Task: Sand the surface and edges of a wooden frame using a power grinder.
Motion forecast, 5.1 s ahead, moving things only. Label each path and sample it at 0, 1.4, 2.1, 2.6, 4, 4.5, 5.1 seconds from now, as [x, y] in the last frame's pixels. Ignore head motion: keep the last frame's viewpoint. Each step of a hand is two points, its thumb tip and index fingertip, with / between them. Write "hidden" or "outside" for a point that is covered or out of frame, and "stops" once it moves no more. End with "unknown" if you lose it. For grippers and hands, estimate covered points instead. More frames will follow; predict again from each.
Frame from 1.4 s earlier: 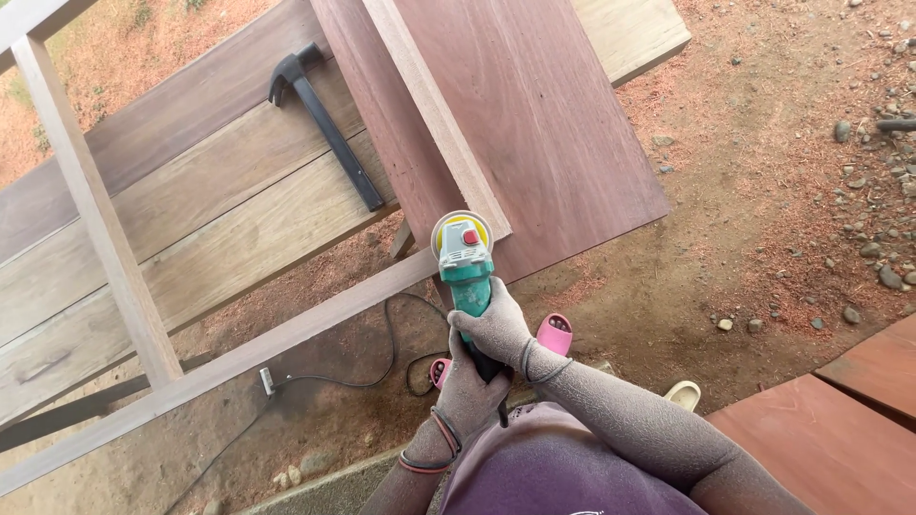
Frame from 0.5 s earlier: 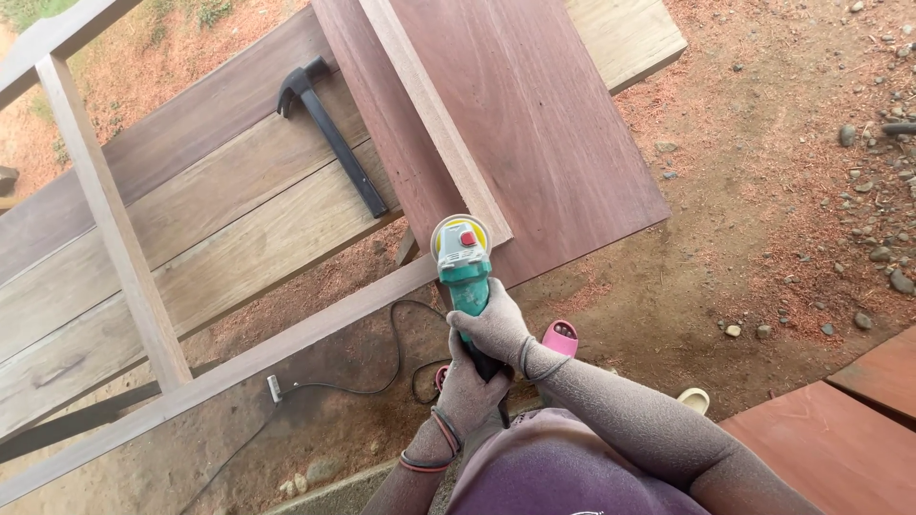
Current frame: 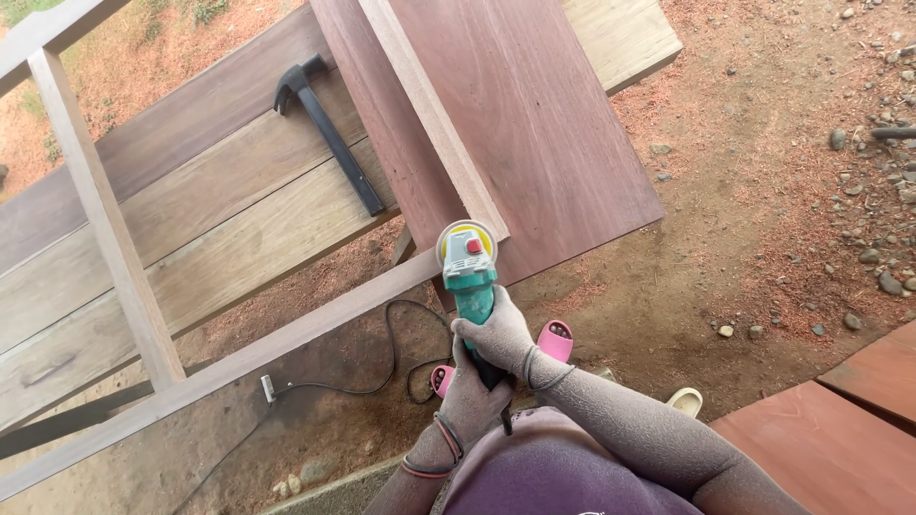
green angle grinder: [471, 289] [365, 351] [383, 340] [462, 301] [370, 341] [433, 313] [520, 273]
left hand: [512, 379]/[459, 328] [425, 427]/[366, 389] [440, 417]/[386, 376] [517, 387]/[451, 341] [445, 404]/[384, 375] [497, 388]/[434, 348] [580, 366]/[511, 313]
right hand: [456, 324]/[480, 297] [356, 394]/[382, 353] [374, 380]/[399, 346] [453, 339]/[474, 310] [372, 381]/[389, 338] [429, 350]/[447, 318] [511, 312]/[525, 285]

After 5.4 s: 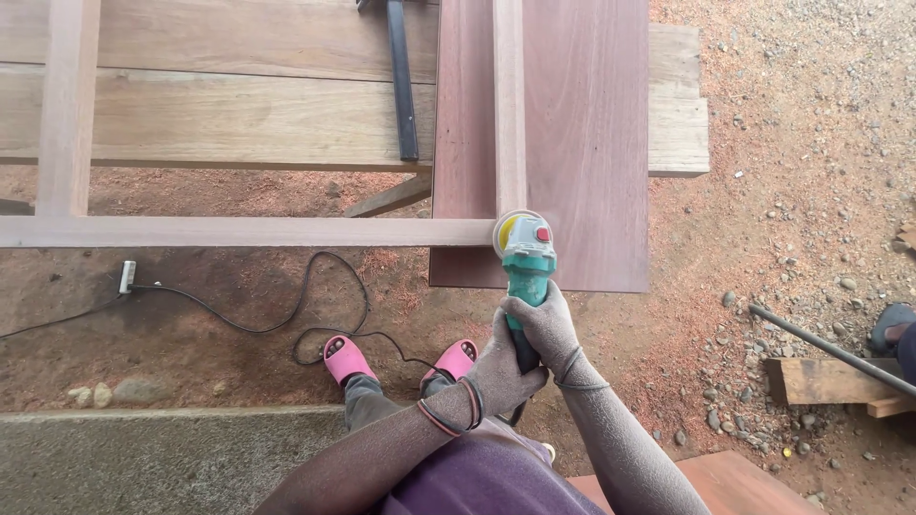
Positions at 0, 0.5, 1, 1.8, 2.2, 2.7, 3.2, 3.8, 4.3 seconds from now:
green angle grinder: [528, 276] [469, 268] [412, 279] [528, 279] [435, 271] [432, 272] [507, 276] [498, 275] [406, 275]
left hand: [541, 371]/[501, 304] [491, 364]/[445, 301] [450, 373]/[393, 315] [534, 377]/[503, 307] [466, 364]/[418, 306] [467, 366]/[413, 305] [524, 373]/[483, 304] [513, 375]/[467, 308] [447, 363]/[395, 311]
right hand: [505, 301]/[520, 287] [450, 297]/[470, 278] [394, 315]/[419, 291] [506, 304]/[519, 291] [417, 302]/[438, 281] [414, 306]/[437, 285] [486, 305]/[504, 290] [477, 303]/[495, 287] [390, 311]/[415, 286]

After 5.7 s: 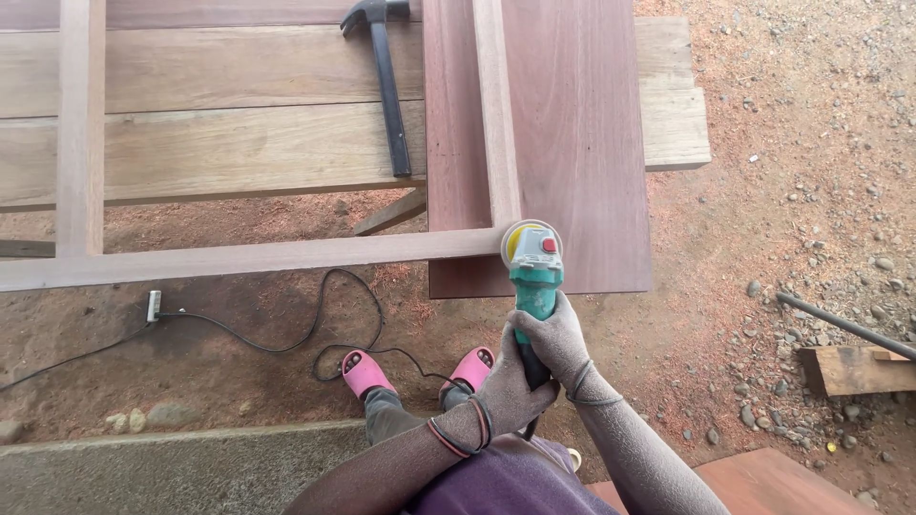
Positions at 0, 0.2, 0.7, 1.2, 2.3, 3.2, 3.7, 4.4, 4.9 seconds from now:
green angle grinder: [535, 286] [490, 285] [462, 289] [535, 295] [613, 289] [627, 282] [718, 279] [702, 153] [671, 126]
left hand: [554, 385]/[510, 318] [520, 382]/[467, 318] [498, 384]/[442, 324] [548, 399]/[505, 320] [562, 393]/[564, 324] [595, 383]/[591, 348] [449, 357]/[434, 328] [539, 321]/[509, 265] [512, 313]/[465, 267]
right hand: [512, 315]/[529, 299] [472, 317]/[493, 297] [445, 324]/[466, 302] [514, 322]/[528, 306] [603, 294]/[586, 291] [625, 311]/[599, 268] [688, 295]/[693, 280] [677, 182]/[711, 164] [646, 160]/[687, 135]

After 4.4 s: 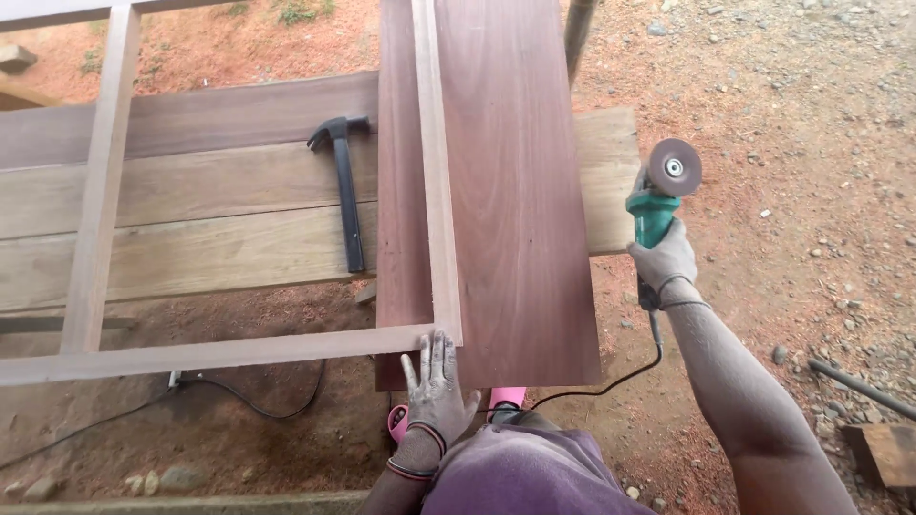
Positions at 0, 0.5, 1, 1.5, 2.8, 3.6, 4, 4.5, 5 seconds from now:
green angle grinder: [655, 215] [627, 186] [616, 183] [633, 188] stops
wooden frame with crossbar: [103, 179] [103, 179] [103, 179] [103, 179] [97, 270] [126, 268] [145, 252] [94, 250] [110, 204]
left hand: [475, 394]/[442, 336] [447, 386]/[396, 339] [467, 387]/[432, 338] [374, 414]/[324, 410] outside outside outside [228, 380]/[162, 351] [246, 352]/[227, 326]
right hand: [631, 245]/[670, 224] [603, 221]/[646, 194] [585, 221]/[627, 202] [596, 226]/[656, 201] [456, 254]/[502, 229] [480, 251]/[516, 231] [500, 241]/[532, 221] [467, 284]/[499, 253] [480, 290]/[512, 254]

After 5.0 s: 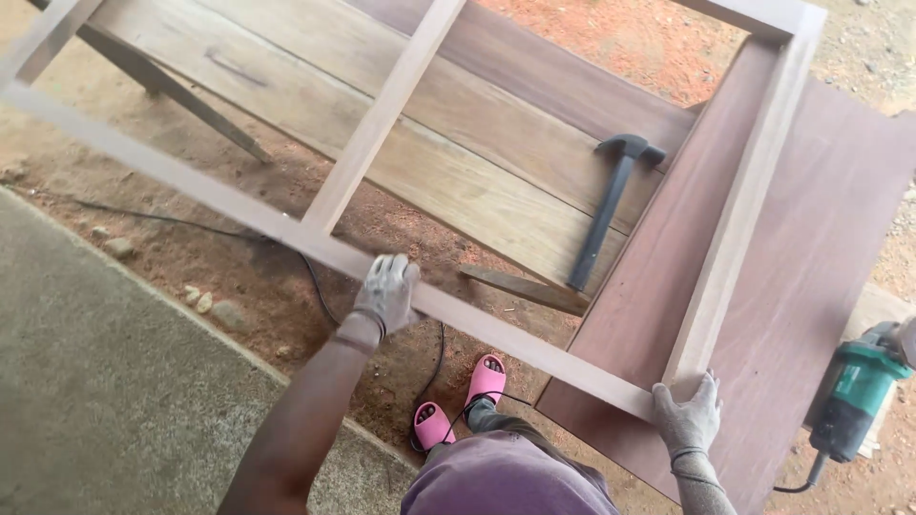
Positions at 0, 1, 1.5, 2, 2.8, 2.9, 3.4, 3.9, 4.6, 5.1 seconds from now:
wooden frame with crossbar: [386, 107] [400, 196] [401, 197] [404, 185] [362, 139] [340, 132] [331, 118] [304, 116] [241, 43] [263, 29]
left hand: [410, 305]/[411, 273] [530, 397]/[520, 363] [309, 377]/[261, 370] [307, 376]/[290, 396] [206, 319]/[138, 355] [297, 329]/[280, 342] [320, 293]/[285, 314] [244, 290]/[254, 314] [156, 197]/[169, 208] [144, 169]/[155, 210]
right hand: [657, 387]/[709, 373] [757, 303]/[796, 294] [627, 386]/[637, 381] [582, 350]/[572, 356] [516, 321]/[500, 327] [496, 311]/[482, 317] [653, 249]/[704, 237] [658, 289]/[691, 290] [610, 294]/[633, 291] [526, 316]/[545, 317]

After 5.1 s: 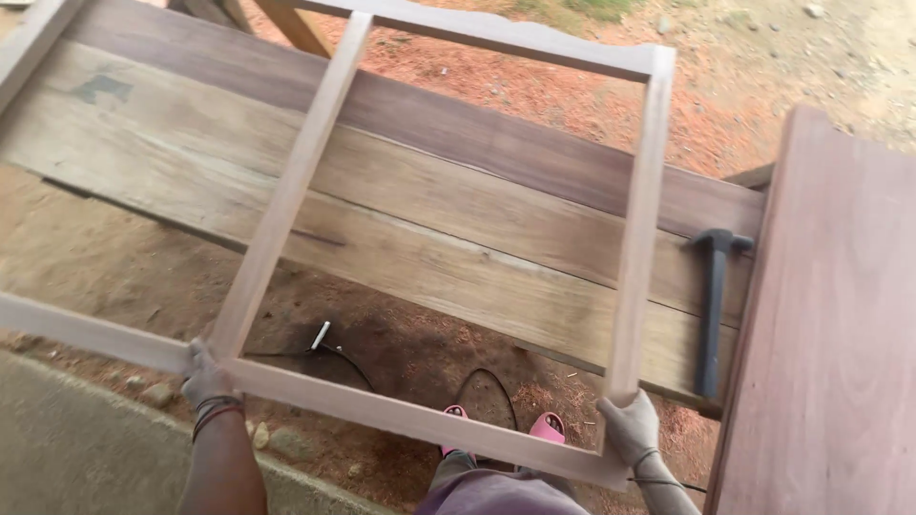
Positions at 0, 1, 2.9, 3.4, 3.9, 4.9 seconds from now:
wooden frame with crossbar: [295, 179] [315, 184] [253, 291] stops
left hand: [192, 338]/[203, 371] [226, 338]/[230, 367] outside outside outside outside
right hand: [600, 401]/[617, 396] [601, 414]/[626, 417] unknown

